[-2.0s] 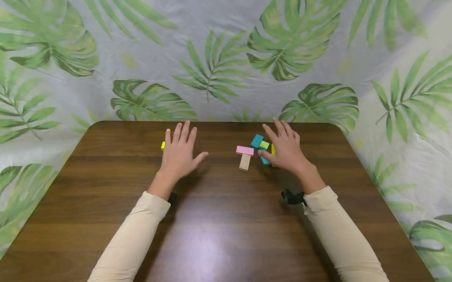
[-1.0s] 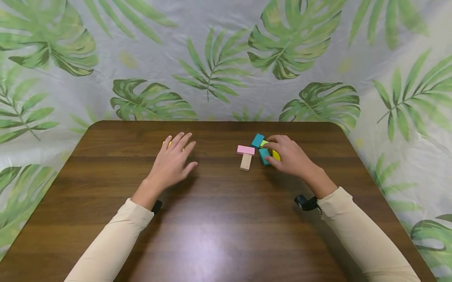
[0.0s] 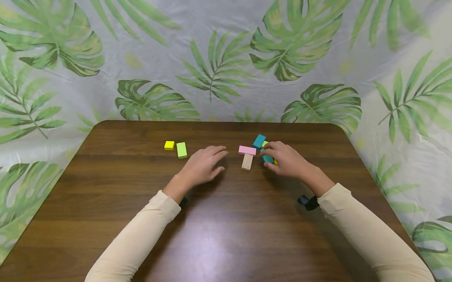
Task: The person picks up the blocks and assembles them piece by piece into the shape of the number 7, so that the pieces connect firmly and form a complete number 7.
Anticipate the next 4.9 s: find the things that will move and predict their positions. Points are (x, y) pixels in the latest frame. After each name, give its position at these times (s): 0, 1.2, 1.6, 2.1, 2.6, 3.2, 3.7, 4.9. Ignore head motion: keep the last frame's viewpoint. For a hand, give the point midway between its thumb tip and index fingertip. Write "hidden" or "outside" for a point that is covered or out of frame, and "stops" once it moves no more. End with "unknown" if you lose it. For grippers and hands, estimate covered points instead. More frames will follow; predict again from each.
left hand: (229, 159) (250, 164) (247, 167) (247, 166) (248, 165) (249, 164) (249, 164) (242, 170)

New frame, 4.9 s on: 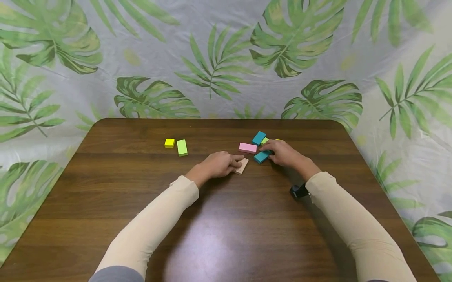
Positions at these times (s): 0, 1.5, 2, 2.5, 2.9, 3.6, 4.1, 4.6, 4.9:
plain wooden block: (242, 166) (218, 184) stops
teal block: (262, 156) (261, 159) (261, 160) (254, 162) (249, 166) (239, 157) (242, 156) (238, 160) (236, 162)
left hand: (243, 167) (219, 185) stops
right hand: (266, 153) (265, 155) (265, 156) (258, 158) (253, 162) (244, 153) (247, 151) (242, 155) (240, 158)

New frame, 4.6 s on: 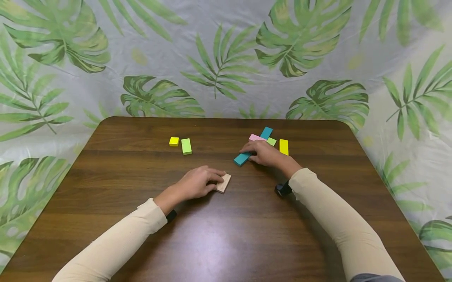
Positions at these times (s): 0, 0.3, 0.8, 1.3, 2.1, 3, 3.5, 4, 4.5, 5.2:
teal block: (242, 159) (240, 162) (233, 167) stops
left hand: (224, 183) (224, 183) (225, 184) (224, 183) (226, 184) (230, 179) stops
right hand: (246, 155) (244, 157) (237, 162) (236, 163) (236, 161) (236, 163) (236, 162) (236, 162) (236, 162) (275, 145)

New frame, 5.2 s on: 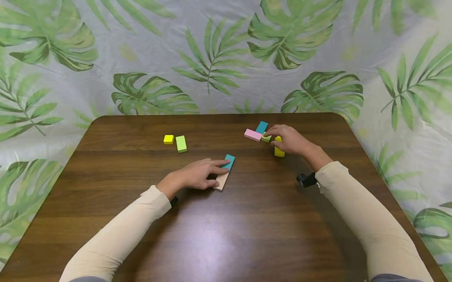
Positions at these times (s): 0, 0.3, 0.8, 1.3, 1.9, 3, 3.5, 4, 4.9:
long yellow block: (279, 146) (279, 146) (280, 147) (282, 154) (284, 156) (261, 159) (253, 155) (249, 153) (242, 150)
right hand: (270, 140) (283, 141) (283, 145) (285, 152) (288, 154) (266, 157) (259, 153) (255, 150) (249, 145)

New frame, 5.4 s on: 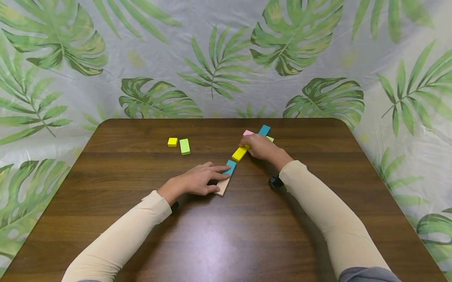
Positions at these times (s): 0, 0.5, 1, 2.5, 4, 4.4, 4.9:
long yellow block: (241, 152) (240, 152) (248, 156) (263, 156) stops
pink block: (249, 134) (249, 134) (249, 134) (249, 136) (242, 141) stops
right hand: (247, 147) (247, 147) (258, 153) (258, 135) (249, 141) stops

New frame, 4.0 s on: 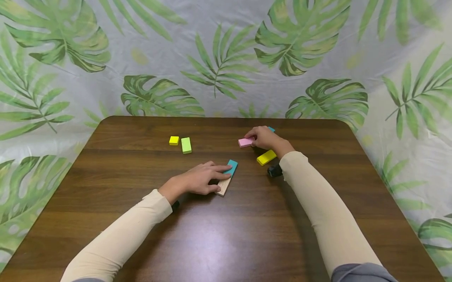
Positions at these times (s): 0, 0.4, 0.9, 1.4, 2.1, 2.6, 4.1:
pink block: (246, 142) (247, 144) (248, 143) (247, 146) (240, 154) (237, 156) (237, 157)
right hand: (251, 141) (253, 142) (254, 142) (252, 143) (244, 150) (240, 152) (239, 153)

